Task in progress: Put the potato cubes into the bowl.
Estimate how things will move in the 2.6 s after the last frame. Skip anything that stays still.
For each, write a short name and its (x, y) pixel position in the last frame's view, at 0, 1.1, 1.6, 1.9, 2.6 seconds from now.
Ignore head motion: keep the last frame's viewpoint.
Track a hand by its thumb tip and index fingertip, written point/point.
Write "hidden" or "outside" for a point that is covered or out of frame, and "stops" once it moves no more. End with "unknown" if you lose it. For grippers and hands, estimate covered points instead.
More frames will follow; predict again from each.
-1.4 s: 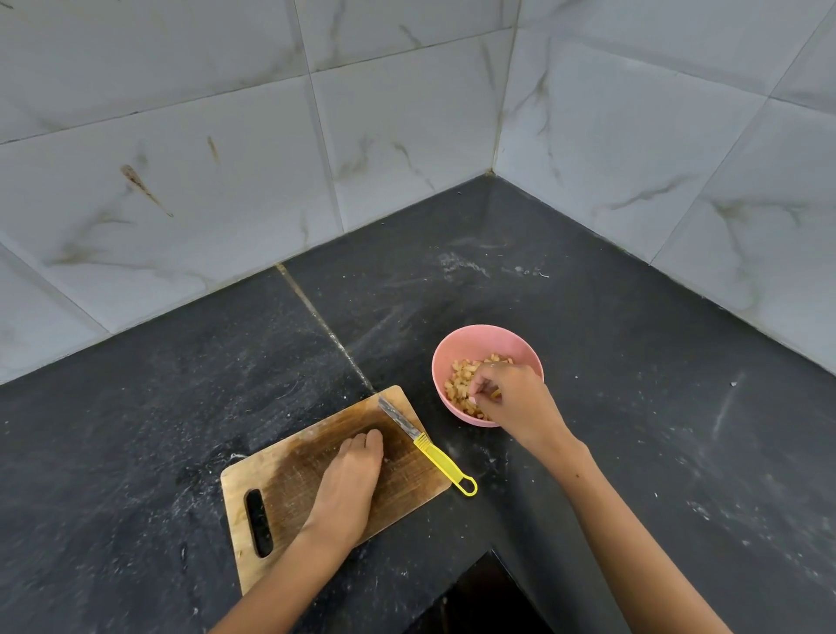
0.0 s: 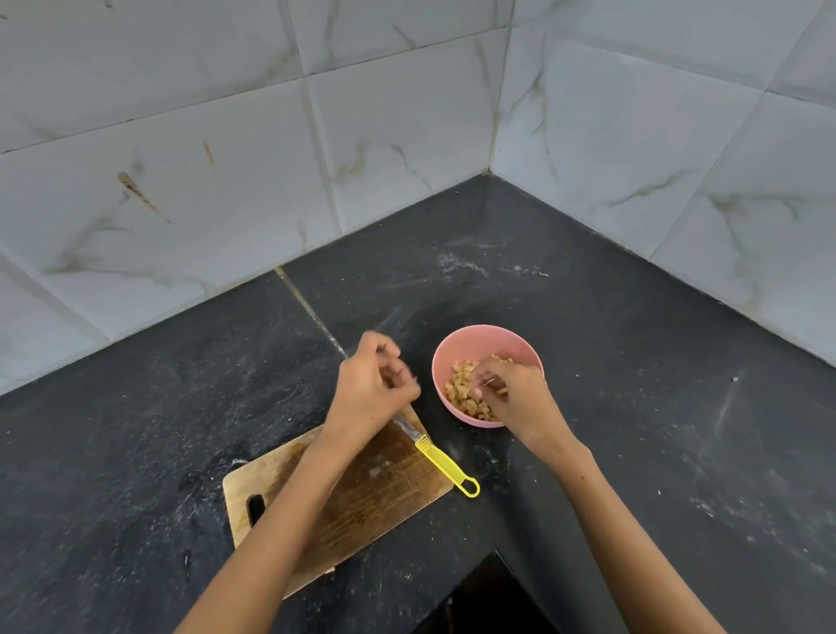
knife with yellow handle: (427, 447) (427, 447) (427, 447) (406, 427) (408, 442)
left hand: (412, 386)/(398, 359) (449, 365)/(451, 341) (393, 471)/(385, 436) (380, 482)/(369, 462) (424, 455)/(407, 407)
right hand: (480, 390)/(472, 376) (501, 347)/(501, 328) (436, 420)/(423, 410) (417, 498)/(408, 459) (457, 391)/(453, 355)

